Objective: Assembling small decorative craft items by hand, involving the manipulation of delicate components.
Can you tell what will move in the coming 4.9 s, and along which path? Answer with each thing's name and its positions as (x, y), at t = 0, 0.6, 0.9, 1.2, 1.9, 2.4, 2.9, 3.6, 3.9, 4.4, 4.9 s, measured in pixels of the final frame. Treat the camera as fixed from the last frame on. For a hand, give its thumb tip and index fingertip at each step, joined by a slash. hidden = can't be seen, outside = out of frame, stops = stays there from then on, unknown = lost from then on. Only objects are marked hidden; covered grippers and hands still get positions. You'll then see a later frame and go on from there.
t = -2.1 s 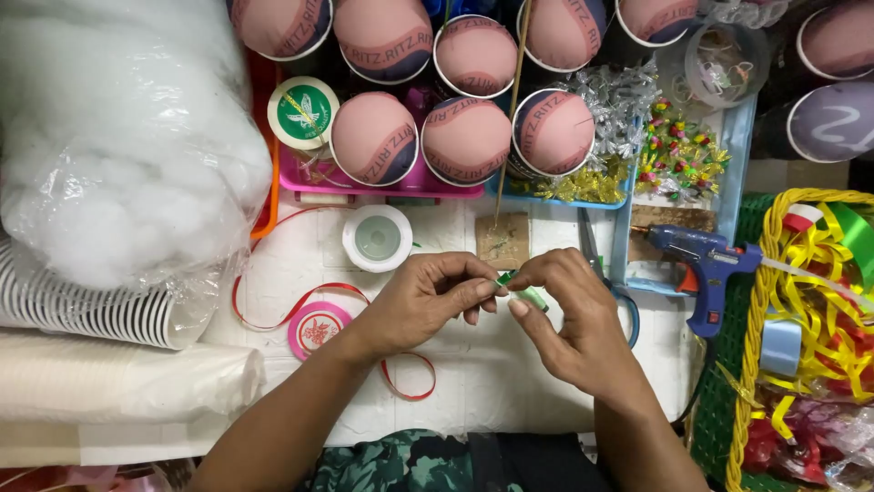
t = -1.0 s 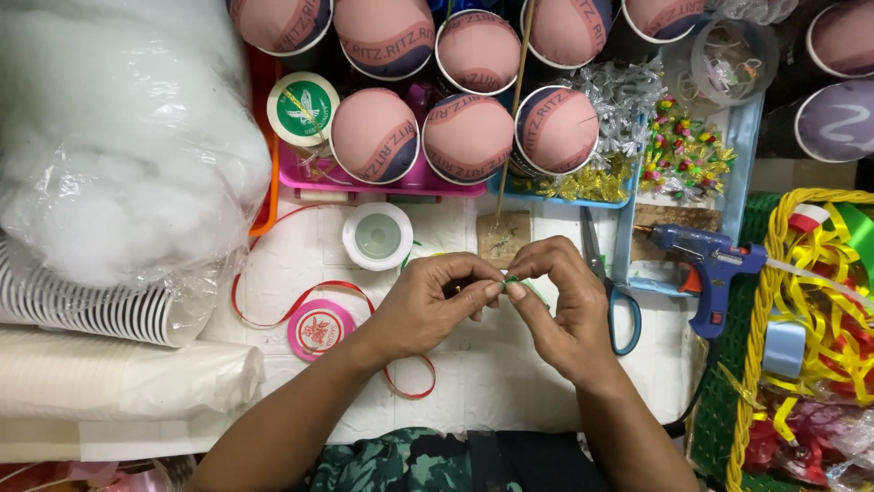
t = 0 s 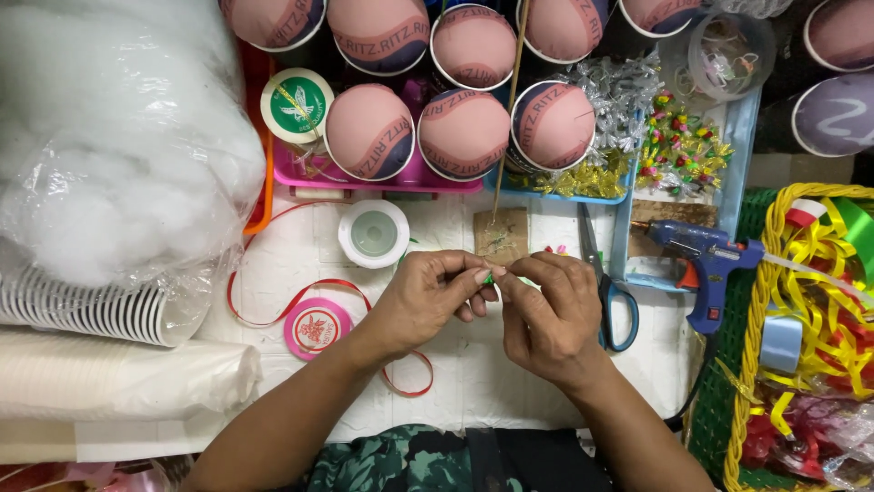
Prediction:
small green ribbon ornament: (489, 279) (489, 278) (493, 281) (496, 290) (497, 305) (493, 308) (494, 301) (501, 306) stops
light green thread spool: (530, 284) (528, 289) (530, 288) (522, 282) (517, 275) (513, 270) (513, 270) (520, 278) (523, 281) (528, 287) (540, 299)
left hand: (486, 273)/(500, 274) (482, 271)/(499, 279) (493, 286)/(500, 280) (493, 294)/(502, 288) (488, 314)/(494, 318) (484, 308)/(489, 316) (487, 299)/(489, 308) (490, 305)/(492, 319) (489, 302)/(493, 314) (489, 298)/(496, 307) (495, 307)/(497, 315)
right hand: (514, 280)/(495, 274) (515, 283)/(496, 280) (515, 283)/(495, 283) (531, 288)/(519, 264) (505, 304)/(495, 296) (504, 305)/(508, 313) (513, 301)/(511, 313) (510, 300)/(513, 311) (508, 301)/(511, 310) (544, 282)/(526, 255) (510, 297)/(509, 304)

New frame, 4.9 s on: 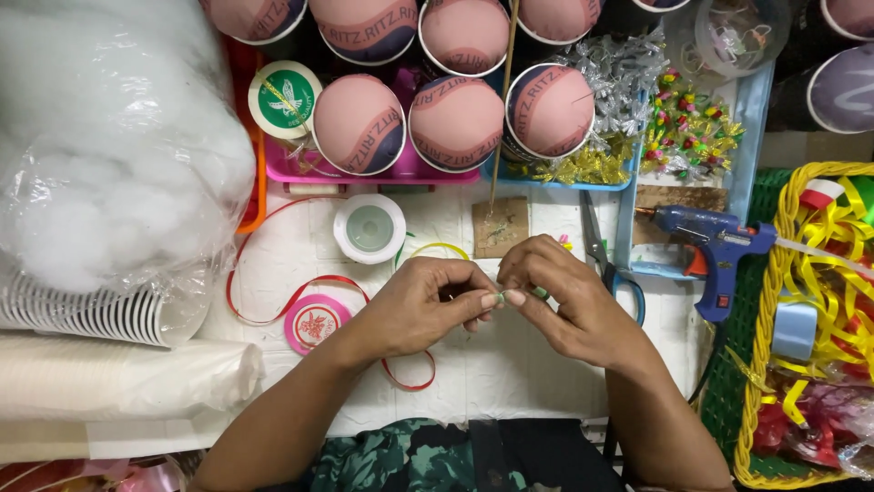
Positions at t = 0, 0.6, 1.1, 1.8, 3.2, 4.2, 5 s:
small green ribbon ornament: (500, 297) (506, 316) (502, 318) (500, 298) (514, 303) (512, 302) (505, 287)
light green thread spool: (539, 291) (536, 284) (533, 278) hidden hidden (513, 261) (513, 261)
left hand: (494, 300)/(497, 307) (499, 322)/(499, 323) (499, 320)/(502, 321) (492, 301)/(497, 300) (502, 292)/(506, 287) (503, 306)/(505, 301) (494, 297)/(497, 294)
right hand: (508, 290)/(508, 297) (520, 271)/(523, 290) (536, 245)/(525, 250) (521, 302)/(515, 312) (547, 289)/(542, 298) (542, 288)/(536, 298) (512, 283)/(509, 292)

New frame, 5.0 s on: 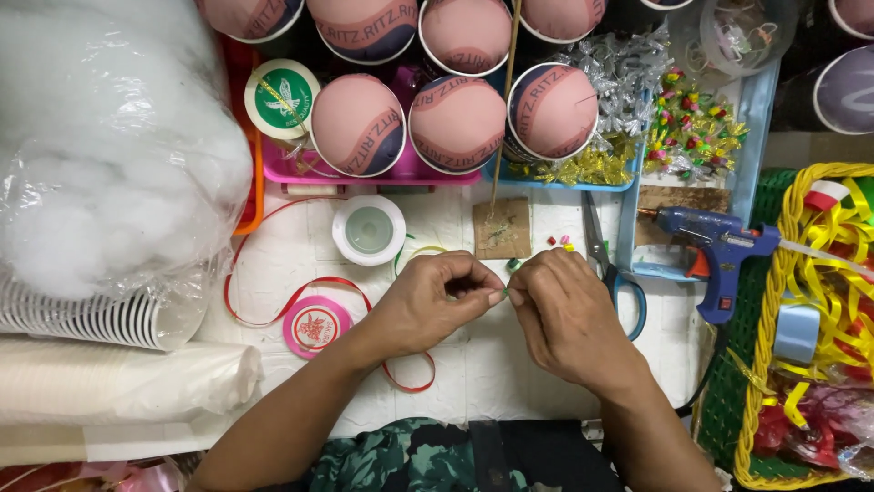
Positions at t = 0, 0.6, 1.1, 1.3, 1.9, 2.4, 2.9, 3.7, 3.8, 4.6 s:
left hand: (494, 301)/(498, 298) (492, 296)/(495, 294) (489, 291)/(490, 292) (491, 292)/(490, 292) (490, 286)/(492, 286) (496, 284)/(494, 278) (495, 283)/(497, 287) (497, 275)/(501, 287) (495, 273)/(502, 287) (499, 279)/(501, 287)
right hand: (513, 287)/(510, 296) (521, 283)/(509, 299) (519, 288)/(511, 302) (517, 289)/(513, 306) (508, 280)/(510, 289) (516, 274)/(511, 286) (513, 276)/(511, 287) (519, 273)/(512, 276) stops

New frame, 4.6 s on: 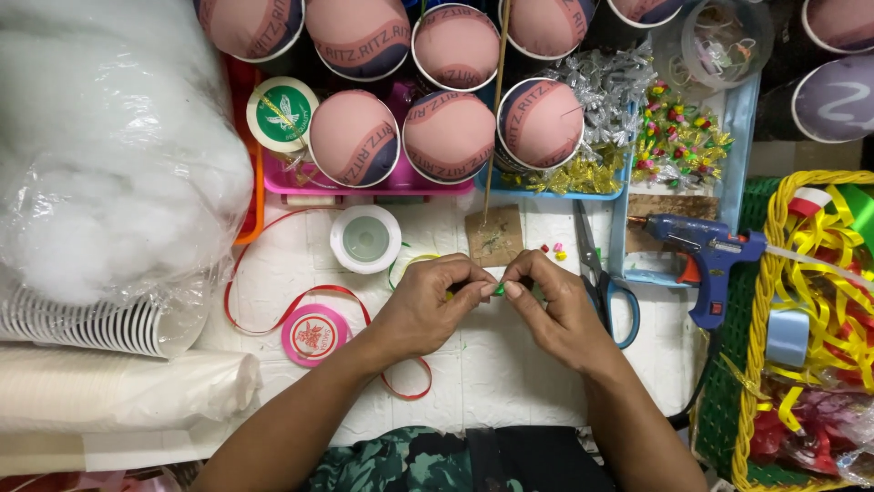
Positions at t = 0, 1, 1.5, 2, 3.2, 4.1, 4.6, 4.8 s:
small green ribbon ornament: (498, 290) (500, 291) (503, 296) (504, 296) (502, 291) (500, 298) (504, 289) (503, 307)
left hand: (493, 285)/(495, 292) (494, 292)/(495, 295) (500, 296)/(498, 300) (500, 296)/(495, 299) (497, 293)/(495, 296) (495, 290)/(502, 285) (494, 281)/(501, 273) (502, 293)/(506, 279)
right hand: (507, 281)/(504, 286) (518, 280)/(509, 288) (513, 296)/(510, 301) (523, 293)/(513, 311) (519, 289)/(513, 296) (511, 293)/(489, 295) (504, 299)/(495, 303) (503, 303)/(497, 308)

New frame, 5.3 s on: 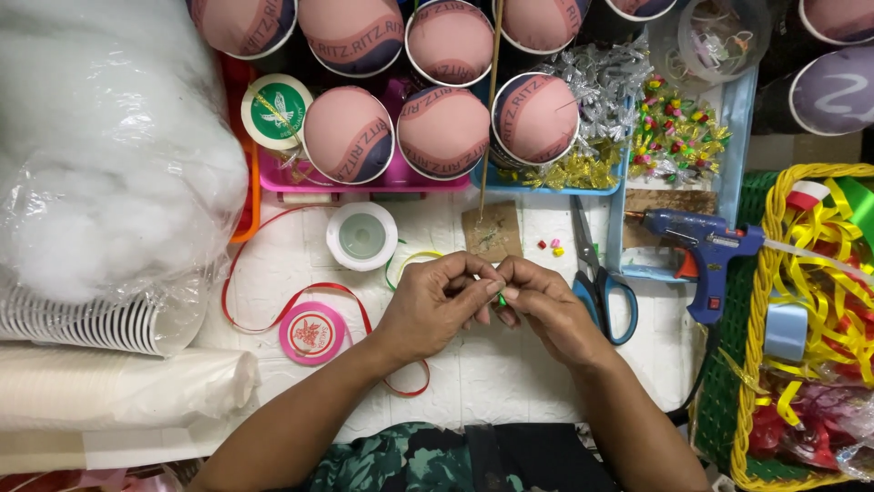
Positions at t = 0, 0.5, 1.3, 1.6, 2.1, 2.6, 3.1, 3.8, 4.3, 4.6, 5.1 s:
left hand: (497, 286)/(499, 283) (492, 277)/(501, 280) (494, 282)/(495, 283) (495, 283)/(494, 289) (495, 284)/(494, 292) (497, 282)/(495, 289) (493, 278)/(493, 288) (488, 270)/(503, 262) (497, 282)/(502, 280) (495, 285)/(501, 281) (498, 288)/(505, 291)
right hand: (504, 295)/(491, 298) (509, 292)/(496, 294) (506, 292)/(495, 293) (506, 297)/(495, 300) (508, 300)/(497, 303) (508, 298)/(497, 297) (520, 291)/(499, 291) (514, 291)/(510, 300) stops

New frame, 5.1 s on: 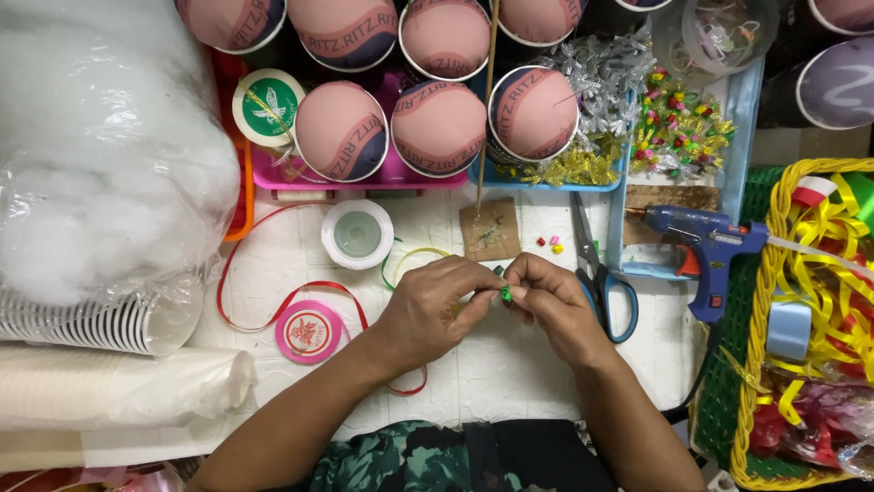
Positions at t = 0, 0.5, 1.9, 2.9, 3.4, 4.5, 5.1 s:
small green ribbon ornament: (505, 294) (504, 293) (480, 273) (482, 267) stops
left hand: (495, 286)/(502, 290) (508, 298)/(508, 286) (471, 269)/(473, 268) (474, 267)/(472, 275) (475, 263)/(469, 277) (479, 263)/(474, 277) (483, 264)/(477, 277)
right hand: (514, 290)/(509, 295) (513, 291)/(506, 294) (491, 277)/(469, 278) (491, 277)/(481, 284) (490, 277)/(482, 281) (493, 277)/(487, 279) (501, 275)/(493, 279)

